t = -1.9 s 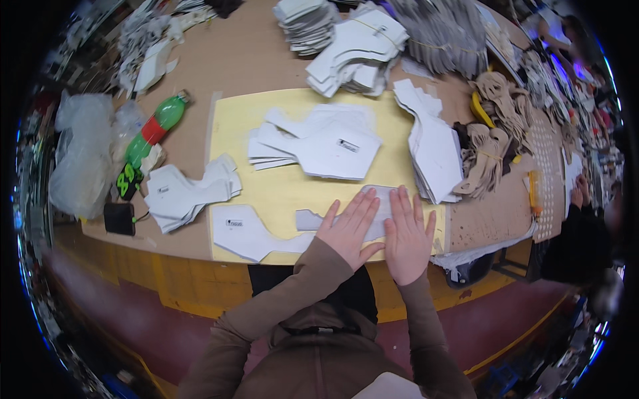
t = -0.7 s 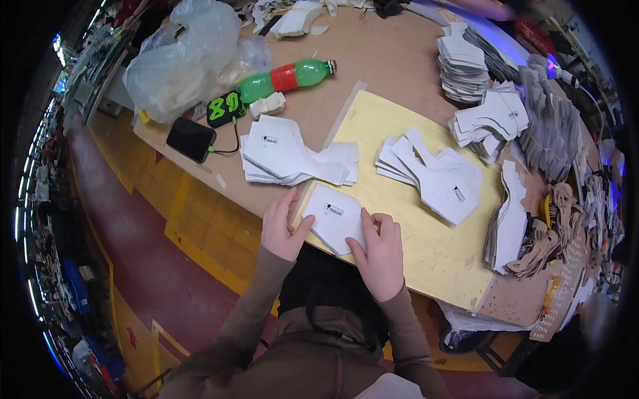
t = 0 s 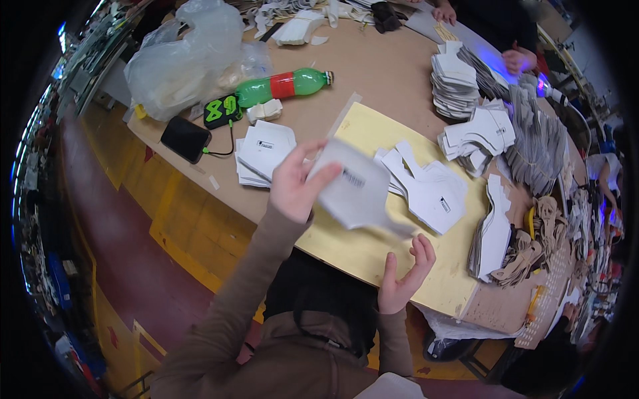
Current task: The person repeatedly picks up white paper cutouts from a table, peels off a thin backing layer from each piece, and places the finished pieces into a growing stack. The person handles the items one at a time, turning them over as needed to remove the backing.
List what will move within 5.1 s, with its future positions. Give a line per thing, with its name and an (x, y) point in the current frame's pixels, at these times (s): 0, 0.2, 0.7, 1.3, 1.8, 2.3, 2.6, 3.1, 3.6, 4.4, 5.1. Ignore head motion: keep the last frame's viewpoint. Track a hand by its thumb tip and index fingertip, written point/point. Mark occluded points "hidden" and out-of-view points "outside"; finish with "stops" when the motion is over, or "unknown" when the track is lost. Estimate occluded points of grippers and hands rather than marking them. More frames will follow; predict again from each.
white shaped cutout with logo and grey back: (354, 190) (369, 125) (364, 129) stops
white shaped cutout with logo and grey back: (269, 149) (269, 149) (275, 154) (370, 239) (395, 263) (400, 282) (398, 283) (395, 280) (393, 278) (386, 272) (385, 272)
left hand: (334, 170)/(328, 146) (332, 104)/(319, 86) (253, 147)/(239, 132) (337, 219)/(334, 203) (386, 257)/(387, 228) (396, 281)/(401, 243) (394, 279)/(399, 242) (387, 274)/(391, 243) (390, 276)/(390, 238) (388, 271)/(381, 233) (388, 271)/(379, 238)
right hand: (390, 256)/(413, 238) (395, 252)/(410, 233) (381, 252)/(384, 239) (410, 266)/(433, 242) (418, 280)/(426, 272) (413, 285)/(424, 261) (414, 286)/(421, 262) (412, 285)/(419, 262) (408, 283)/(420, 256) (399, 277)/(398, 268) (397, 278)/(392, 270)

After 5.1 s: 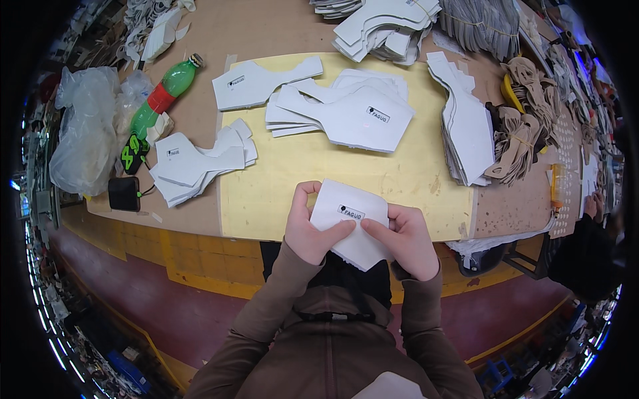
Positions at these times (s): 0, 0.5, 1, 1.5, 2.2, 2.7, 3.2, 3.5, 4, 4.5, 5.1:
white shaped cutout with logo and grey back: (253, 85) (253, 85) (253, 85) (248, 75) (244, 68) stops
white shaped cutout with logo and grey back: (350, 222) (351, 225) (365, 206) (364, 204) (364, 193) (364, 189) (348, 197) (342, 198) stops
left hand: (350, 222)/(324, 189) (351, 225)/(327, 189) (266, 138)/(266, 124) (255, 115)/(254, 99) (326, 222)/(329, 203) (353, 245)/(364, 233) (335, 252)/(343, 241) (324, 258)/(332, 241) (317, 250)/(321, 245) (316, 253)/(321, 247) (321, 243)/(321, 235)
right hand: (364, 225)/(358, 217) (365, 225)/(360, 220) (378, 206)/(373, 200) (378, 206)/(375, 201) (396, 227)/(402, 214) (389, 236)/(376, 245) (359, 252)/(356, 251) (347, 257)/(345, 252) (340, 255)/(340, 257) (339, 255)/(339, 252) (345, 252)/(347, 253)

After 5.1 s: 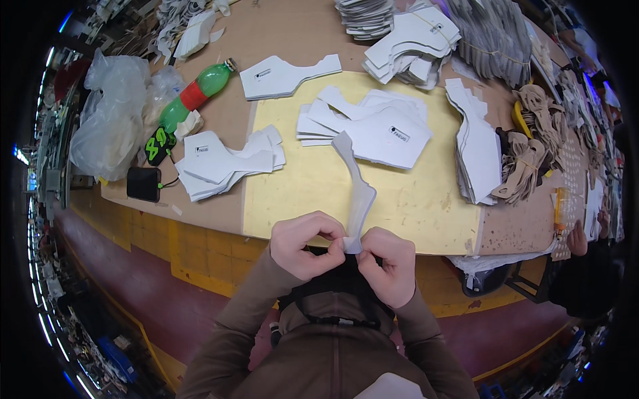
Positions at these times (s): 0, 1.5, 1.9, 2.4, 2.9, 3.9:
white shaped cutout with logo and grey back: (360, 203) (373, 213) (384, 219) (378, 218) (394, 270) (410, 248)
thin translucent backing sheet: hidden (378, 233) (373, 230) (371, 231) (359, 250) (378, 209)
left hand: (339, 246)/(340, 239) (367, 235)/(368, 229) (359, 218)/(354, 211) (352, 237)/(349, 238) (327, 220)/(319, 228) (395, 297)/(406, 259)
right hand: (360, 257)/(362, 258) (385, 244)/(377, 250) (393, 249)/(383, 253) (386, 252)/(382, 257) (418, 276)/(413, 282) (423, 280)/(406, 259)

